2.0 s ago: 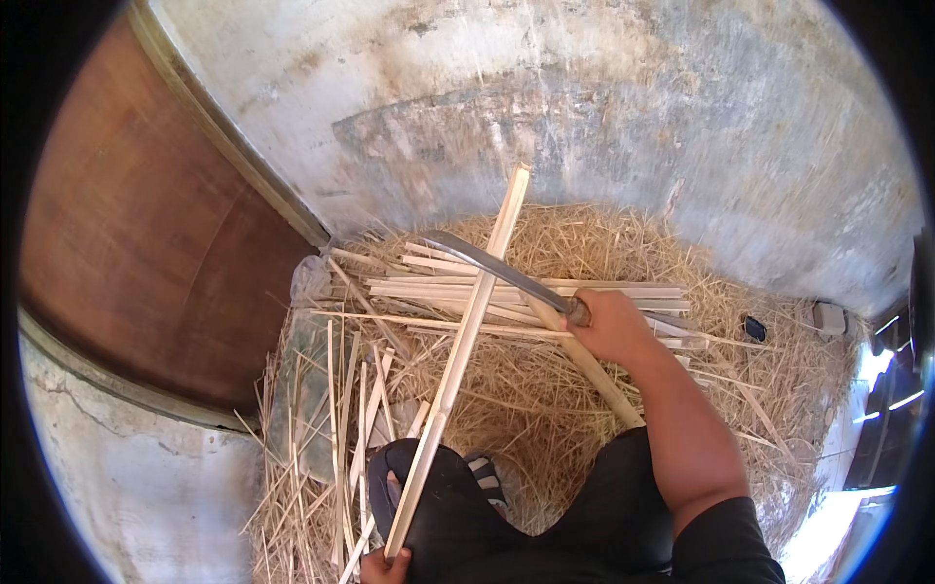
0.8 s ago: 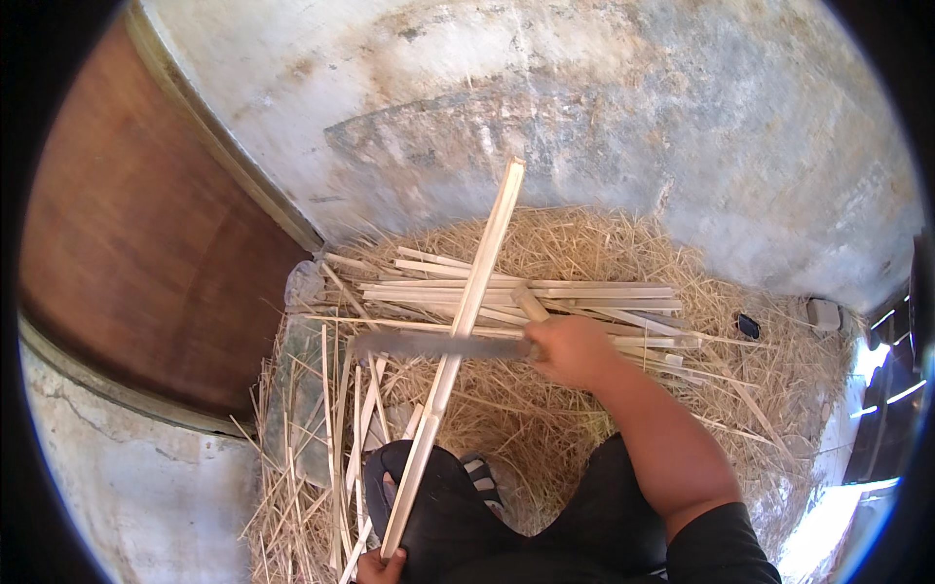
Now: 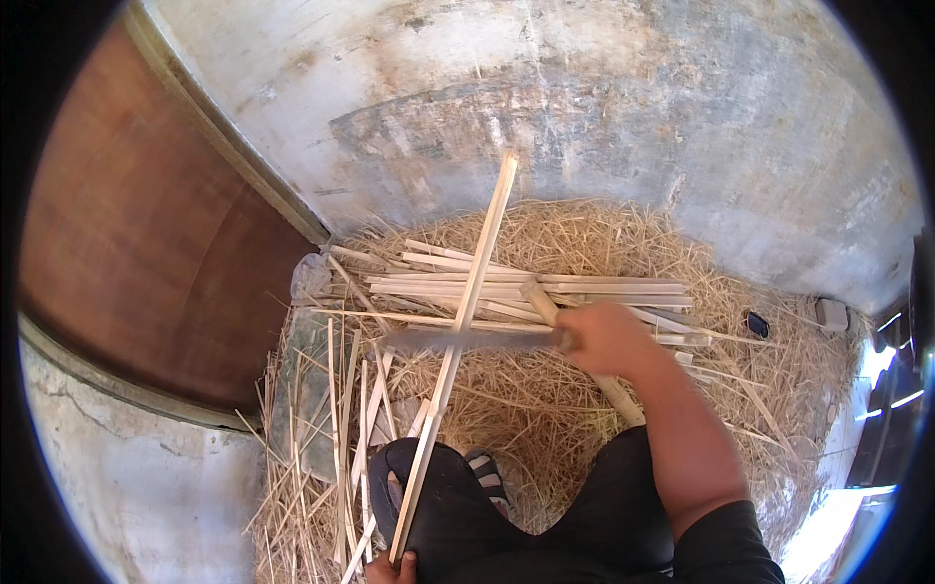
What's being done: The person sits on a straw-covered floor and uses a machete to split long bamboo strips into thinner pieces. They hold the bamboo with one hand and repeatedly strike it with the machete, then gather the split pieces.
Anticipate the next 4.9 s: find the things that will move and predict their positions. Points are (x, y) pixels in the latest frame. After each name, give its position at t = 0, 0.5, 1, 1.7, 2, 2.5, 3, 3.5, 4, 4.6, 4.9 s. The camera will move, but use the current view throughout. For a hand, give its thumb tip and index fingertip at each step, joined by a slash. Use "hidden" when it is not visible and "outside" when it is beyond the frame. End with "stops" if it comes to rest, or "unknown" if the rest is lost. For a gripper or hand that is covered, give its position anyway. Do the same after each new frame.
machete: (479, 339) (511, 287) (484, 331) (529, 290) (458, 438) (458, 423) (450, 406) (466, 334) (514, 280) (475, 309) (498, 296)
long bamboo strip: (453, 355) (459, 361) (471, 365) (500, 375) (507, 373) (505, 366) (490, 359) (483, 356) stops
left hand: (410, 554)/(405, 564) (415, 554)/(410, 557) (425, 560)/(400, 543) (422, 564)/(391, 545) (418, 562)/(395, 544) (418, 558)/(400, 545) stops
right hand: (567, 356)/(566, 339) (577, 338)/(587, 323) (562, 367)/(569, 349) (579, 348)/(588, 333) (540, 426)/(545, 400) (543, 403)/(548, 386) (532, 397)/(535, 384) (553, 364)/(557, 346) (559, 331)/(571, 320) (552, 349)/(564, 334) (574, 335)/(580, 324)

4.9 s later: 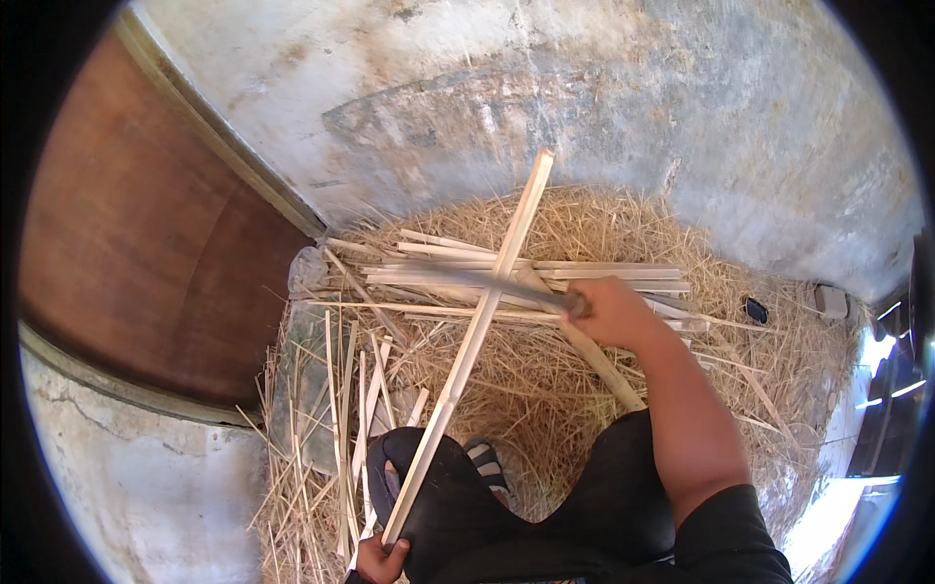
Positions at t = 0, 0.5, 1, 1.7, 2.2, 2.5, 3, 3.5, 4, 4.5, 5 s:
machete: (489, 283) (493, 280) (444, 393) (456, 399) (448, 397) (509, 265) (477, 309) (478, 287) (663, 159) (717, 164) (672, 166)
long bamboo strip: (470, 343) (453, 339) (442, 338) (450, 365) (464, 365) (457, 376) (456, 364) (451, 357) (407, 323) (488, 270) (522, 263)
left hand: (404, 543)/(404, 536) (410, 541)/(398, 539) (410, 542)/(403, 541) (387, 559)/(401, 572) (387, 564)/(402, 573) (388, 565)/(397, 579) (394, 562)/(395, 570) (385, 556)/(396, 577) (332, 485)/(325, 494) (388, 324)/(368, 328) (390, 364)/(370, 351)
right hand: (567, 321)/(573, 310) (557, 343)/(557, 330) (533, 376)/(533, 362) (542, 377)/(540, 362) (539, 378)/(534, 362) (559, 325)/(567, 313) (548, 324)/(547, 317) (560, 322)/(560, 308) (636, 235)/(643, 246) (675, 229)/(681, 241) (657, 247)/(667, 252)

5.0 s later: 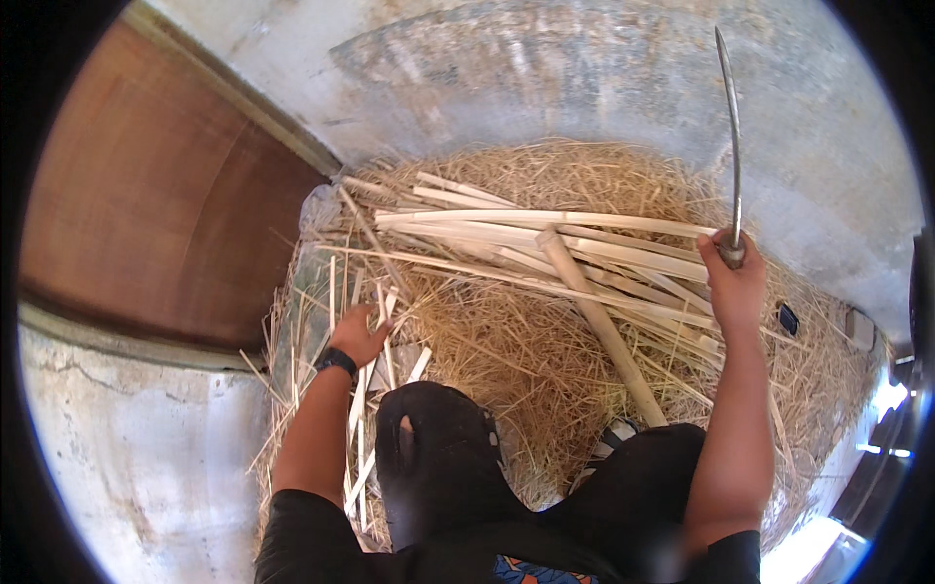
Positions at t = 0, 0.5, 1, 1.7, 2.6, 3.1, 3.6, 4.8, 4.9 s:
machete: (735, 146) (675, 150) (639, 149) (617, 181) (424, 252) (549, 147) (501, 247) (446, 369) (503, 244)
flat bamboo strip: (416, 371) (416, 371) (416, 371) (341, 451) (458, 322) (497, 331) (464, 342) (465, 351) (461, 357)
left hand: (389, 323)/(369, 307) (378, 431)/(355, 429) (396, 433)/(386, 430) (338, 383)/(341, 384) (424, 413)/(418, 413) (388, 470)/(360, 443) (389, 509)/(374, 513) (388, 507)/(376, 515) (385, 502)/(373, 512)
right hand: (703, 239)/(713, 246) (660, 238)/(672, 245) (634, 233)/(646, 238) (620, 244)/(634, 244) (499, 375)/(504, 345) (538, 291)/(535, 282) (570, 312)/(580, 288) (531, 354)/(534, 333) (563, 318)/(565, 300)

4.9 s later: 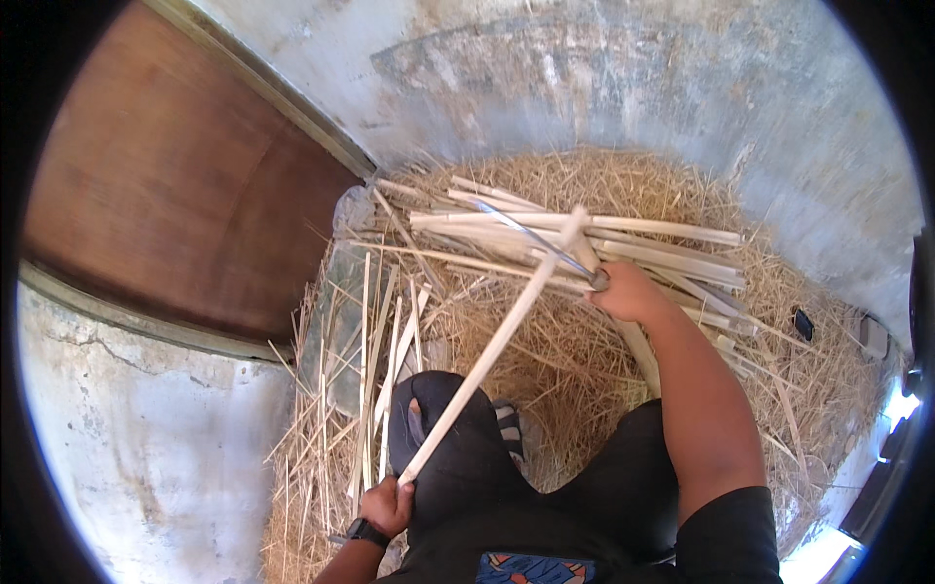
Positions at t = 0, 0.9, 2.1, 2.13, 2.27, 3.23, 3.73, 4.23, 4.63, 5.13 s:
machete: (538, 241) (470, 370) (515, 253) (520, 238) (484, 308) (490, 300) (482, 316) (476, 325) (502, 273) (509, 258)
flat bamboo strip: (494, 347) (486, 338) (484, 328) stops
right hand: (591, 310)/(593, 295) (555, 362)/(553, 342) (580, 307)/(586, 294) (581, 305)/(585, 292) (568, 327)/(568, 311) (573, 329)/(577, 313) (571, 329)/(571, 311) (562, 340)/(566, 317) (575, 323)/(583, 303) (583, 312)/(587, 295)

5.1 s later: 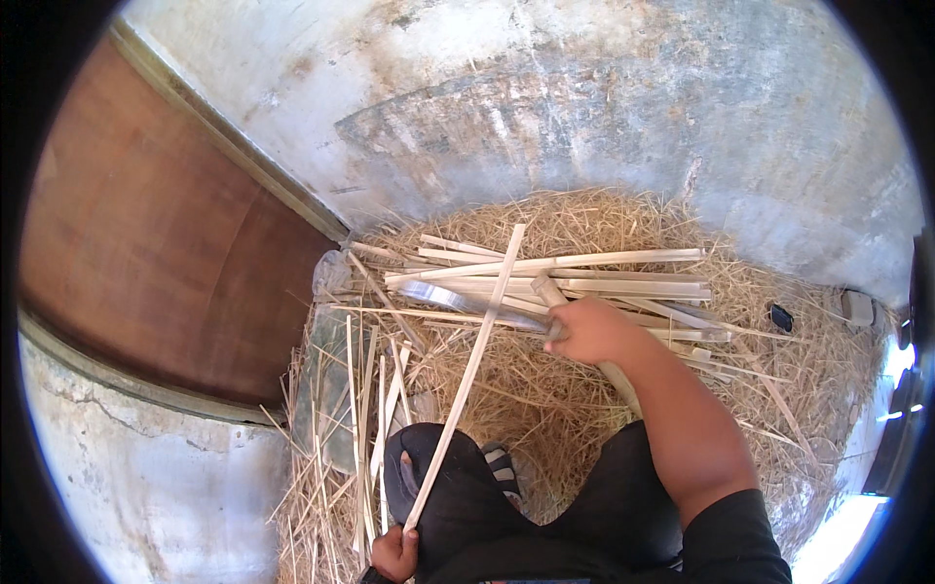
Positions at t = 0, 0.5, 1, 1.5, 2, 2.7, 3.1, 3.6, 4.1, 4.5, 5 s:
machete: (479, 308) (490, 296) (480, 307) (471, 338) (452, 361) (500, 282) (466, 380) (474, 357) (479, 343) (461, 406) (467, 375)
right hand: (554, 350)/(556, 333) (554, 349)/(560, 330) (551, 353)/(555, 337) (550, 367)/(552, 351) (536, 364)/(537, 353) (561, 338)/(563, 323) (545, 379)/(547, 361) (552, 371)/(552, 358) (553, 361)/(556, 342) (544, 392)/(539, 370) (550, 381)/(548, 358)

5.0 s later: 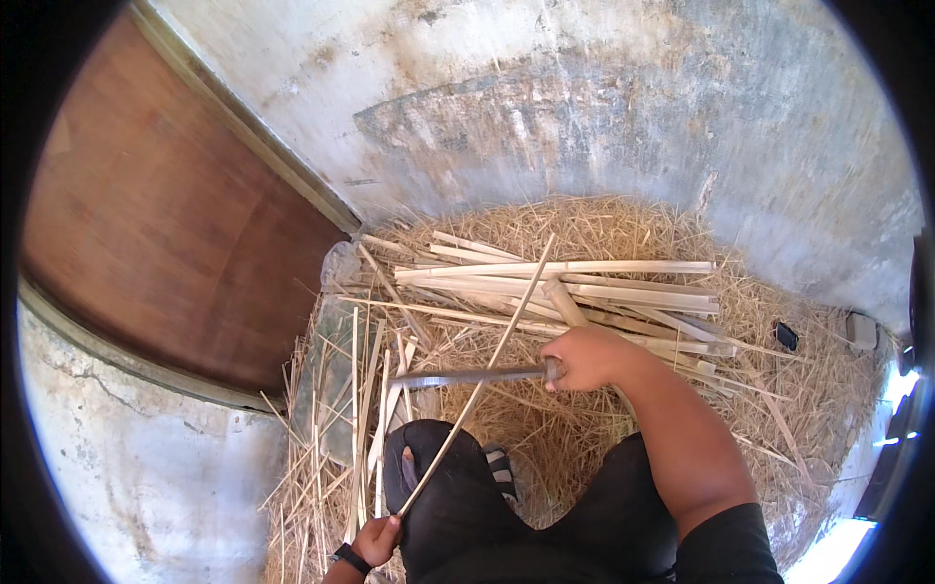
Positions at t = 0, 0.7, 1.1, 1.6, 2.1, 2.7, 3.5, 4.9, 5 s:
machete: (475, 375) (510, 296) (479, 388) (474, 390) (478, 379) (508, 296) (482, 366) (470, 402) (509, 308)
right hand: (557, 386)/(557, 363) (573, 347)/(577, 332) (556, 393)/(556, 369) (553, 380)/(549, 362) (553, 380)/(553, 364) (563, 354)/(570, 334) (554, 390)/(553, 369) (554, 402)/(554, 383) (569, 355)/(576, 339)

